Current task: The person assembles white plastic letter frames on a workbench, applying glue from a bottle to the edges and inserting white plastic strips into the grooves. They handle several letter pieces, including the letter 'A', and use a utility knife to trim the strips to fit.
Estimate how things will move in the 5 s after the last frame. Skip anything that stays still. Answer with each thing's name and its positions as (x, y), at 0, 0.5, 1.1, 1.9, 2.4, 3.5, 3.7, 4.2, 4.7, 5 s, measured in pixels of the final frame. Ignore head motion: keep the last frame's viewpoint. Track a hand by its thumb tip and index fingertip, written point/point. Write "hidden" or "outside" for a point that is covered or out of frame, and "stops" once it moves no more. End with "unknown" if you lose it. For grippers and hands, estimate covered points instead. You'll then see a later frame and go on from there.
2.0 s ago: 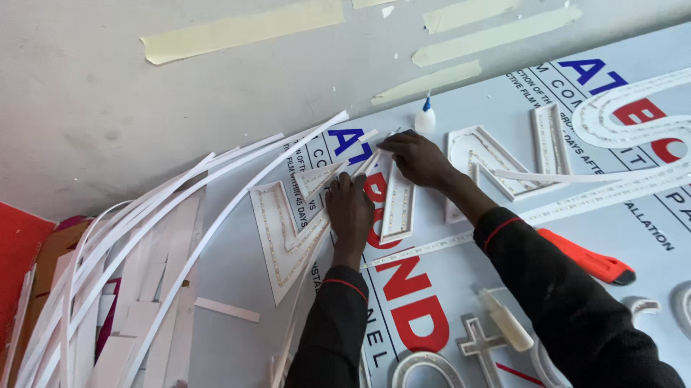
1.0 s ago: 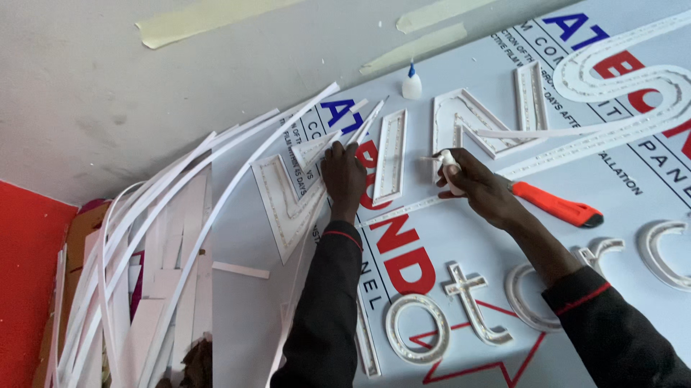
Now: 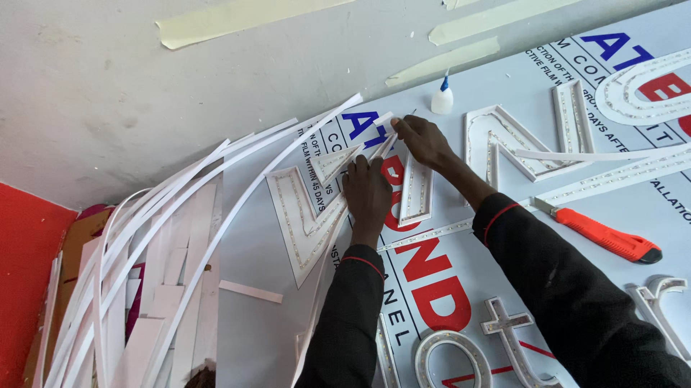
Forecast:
cream bottle with thin spout: (451, 181) (433, 175) (441, 209) stops
long white plastic edging strip: (334, 237) (333, 236) (334, 236) (334, 231) (335, 231) (346, 210) stops
left hand: (379, 175)/(380, 163) (378, 172)/(379, 163) (379, 174)/(381, 165) (378, 173)/(380, 164) (375, 174)/(379, 164) (339, 224)/(340, 218) stops
right hand: (392, 117)/(394, 137) (409, 141)/(418, 151) (406, 152)/(386, 147) (405, 148)/(393, 140) (403, 148)/(394, 144) (404, 153)/(393, 147) (403, 152)/(392, 146) (403, 149)/(392, 144) (483, 213)/(471, 198) (473, 176)/(470, 154)

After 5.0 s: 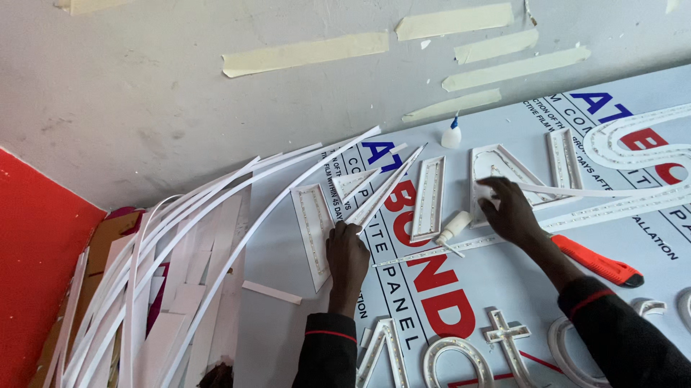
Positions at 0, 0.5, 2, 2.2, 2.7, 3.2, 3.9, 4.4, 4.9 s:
white glue bottle with blue nozzle: (451, 136) (444, 133) (357, 191) (358, 189) (367, 179) (374, 170) (405, 166) (404, 175) (385, 198)
long white plastic edging strip: (364, 224) (356, 232) (355, 240) (357, 239) (359, 237) (362, 237) (353, 233) stops
left hand: (355, 236)/(361, 231) (350, 240)/(356, 236) (355, 257)/(354, 255) (356, 259)/(355, 256) (351, 263)/(354, 253) (360, 265)/(359, 256) (345, 256)/(349, 243) (344, 250)/(347, 235) (344, 250)/(351, 239)
right hand: (480, 200)/(477, 181) (436, 137)/(446, 129) (349, 196)/(353, 187) (351, 194)/(354, 185) (361, 187)/(367, 178) (369, 178)/(375, 169) (408, 160)/(412, 160) (399, 179)/(405, 162) (386, 209)/(385, 192)

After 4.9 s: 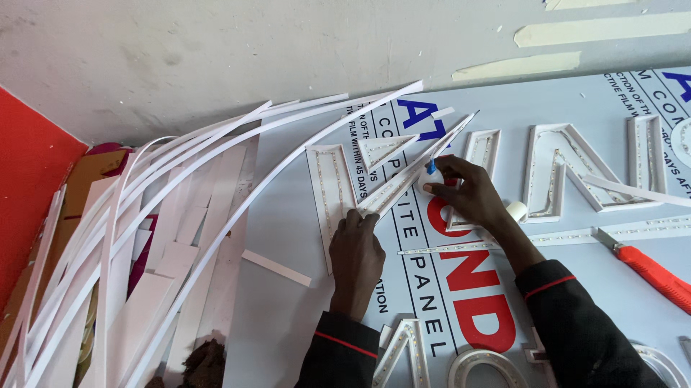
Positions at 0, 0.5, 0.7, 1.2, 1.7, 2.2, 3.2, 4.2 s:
white glue bottle with blue nozzle: (433, 178) (433, 188) (433, 192) (433, 199) stops
cream bottle with thin spout: (514, 212) (514, 212) (514, 212) (514, 212) (514, 212) (526, 234) hidden hidden
right hand: (427, 189)/(428, 168) (431, 207)/(425, 183) (437, 203)/(429, 188) (444, 209)/(429, 194) (446, 203)/(425, 182) (526, 227)/(489, 211) (436, 186)/(419, 219) (453, 81)/(459, 121)

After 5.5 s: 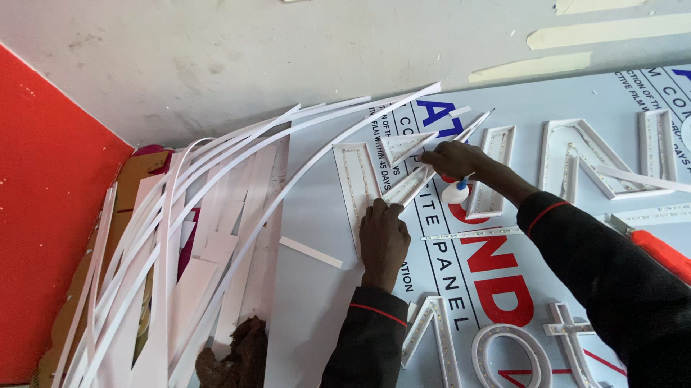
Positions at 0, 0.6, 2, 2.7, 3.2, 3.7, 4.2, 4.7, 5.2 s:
right hand: (418, 151)/(439, 173) (422, 148)/(437, 172) (503, 196)/(487, 207) (444, 165)/(429, 167) (441, 167)/(429, 169) (440, 165)/(431, 167) (440, 167)/(434, 170) (440, 167)/(430, 170) (435, 171)/(429, 172)

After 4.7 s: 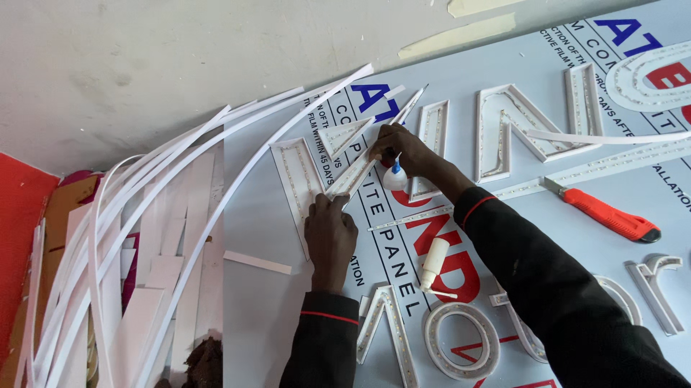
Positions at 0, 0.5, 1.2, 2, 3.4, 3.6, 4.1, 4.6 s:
white glue bottle with blue nozzle: (395, 177) (395, 177) (390, 188) (384, 204) (362, 201) stops
long white plastic edging strip: (351, 194) (350, 195) (345, 194) (346, 196) (292, 261) (286, 259) (275, 277) (275, 277)
left hand: (340, 215)/(347, 200) (340, 214)/(347, 201) (342, 216)/(346, 202) (337, 219)/(347, 202) (195, 375)/(207, 344) outside (235, 279)/(241, 263) (255, 250)/(256, 238)
right hand: (377, 154)/(368, 158) (374, 158)/(369, 160) (360, 199)/(338, 187) (378, 211)/(369, 197) (357, 206)/(349, 191) stops

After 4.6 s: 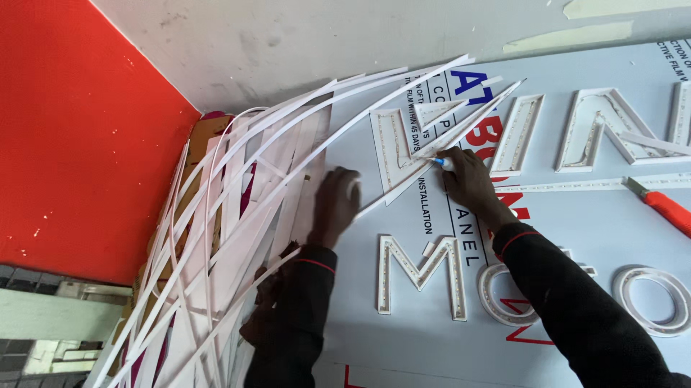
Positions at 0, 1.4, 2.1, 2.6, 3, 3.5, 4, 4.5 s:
white glue bottle with blue nozzle: (447, 164) (461, 149) (394, 147) (372, 164) (368, 166) (379, 157) (396, 143) (412, 126)
left hand: (357, 185)/(359, 176) (383, 208)/(384, 206) (381, 212)/(379, 212) stops
right hand: (446, 169)/(441, 157) (448, 156)/(461, 137) (380, 151)/(393, 143) (359, 170)/(369, 164) (357, 169)/(366, 165) (369, 162)/(378, 155) (387, 147)/(396, 139) (404, 132)/(412, 122)

